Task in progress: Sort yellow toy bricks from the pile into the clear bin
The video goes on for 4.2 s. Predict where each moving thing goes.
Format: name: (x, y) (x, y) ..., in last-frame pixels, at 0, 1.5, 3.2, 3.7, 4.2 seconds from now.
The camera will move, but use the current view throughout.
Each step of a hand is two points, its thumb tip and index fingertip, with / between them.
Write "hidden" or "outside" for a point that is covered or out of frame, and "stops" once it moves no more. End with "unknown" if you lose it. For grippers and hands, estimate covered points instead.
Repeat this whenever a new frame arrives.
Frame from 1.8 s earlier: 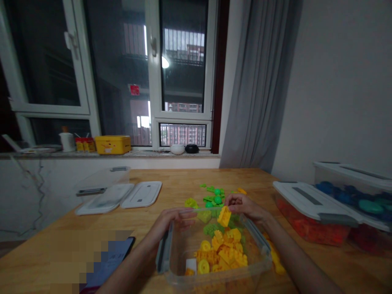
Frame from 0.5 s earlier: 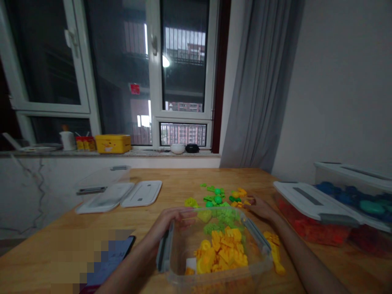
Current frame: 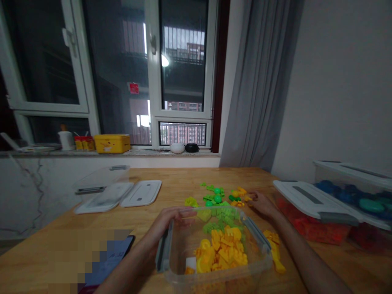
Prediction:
long yellow toy brick: (247, 198) (224, 225) hidden hidden hidden
small yellow toy brick: hidden hidden (236, 190) (226, 223) hidden
right hand: (249, 200)/(247, 194) (228, 219)/(220, 212) (239, 189)/(237, 188) (233, 196)/(229, 196) (242, 198)/(241, 199)

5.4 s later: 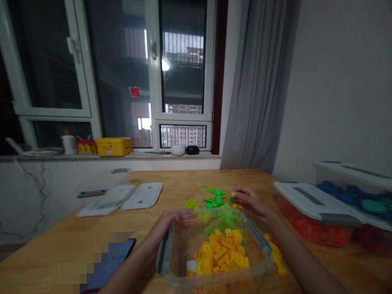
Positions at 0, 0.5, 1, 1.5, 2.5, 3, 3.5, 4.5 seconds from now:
small yellow toy brick: (233, 194) (227, 231) hidden hidden hidden hidden hidden hidden
small yellow toy brick: hidden hidden (240, 207) (236, 212) (223, 230) (223, 230) (223, 230) hidden
yellow studded toy brick: hidden hidden hidden hidden hidden (235, 206) (235, 206) (227, 211)
right hand: (234, 194)/(232, 195) (232, 193)/(230, 194) (243, 205)/(241, 205) unknown

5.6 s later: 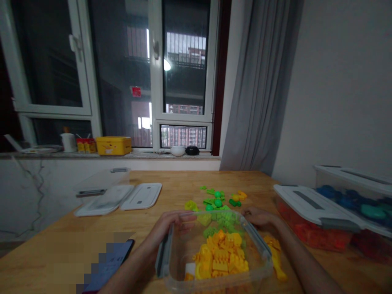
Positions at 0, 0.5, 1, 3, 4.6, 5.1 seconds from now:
round yellow toy piece: hidden hidden hidden (232, 202) (218, 241) (218, 241)

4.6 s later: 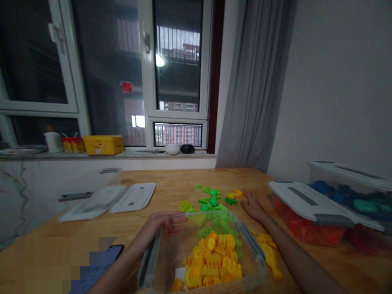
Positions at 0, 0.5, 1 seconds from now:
right hand: (244, 201)/(242, 190) (235, 197)/(233, 192) (238, 201)/(238, 189)

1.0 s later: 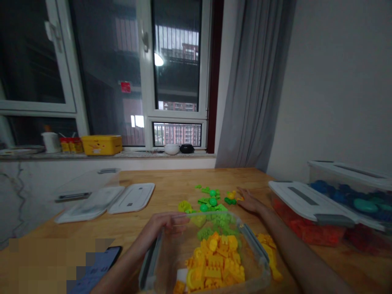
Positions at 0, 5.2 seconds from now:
right hand: (237, 201)/(237, 189) (231, 203)/(224, 200)

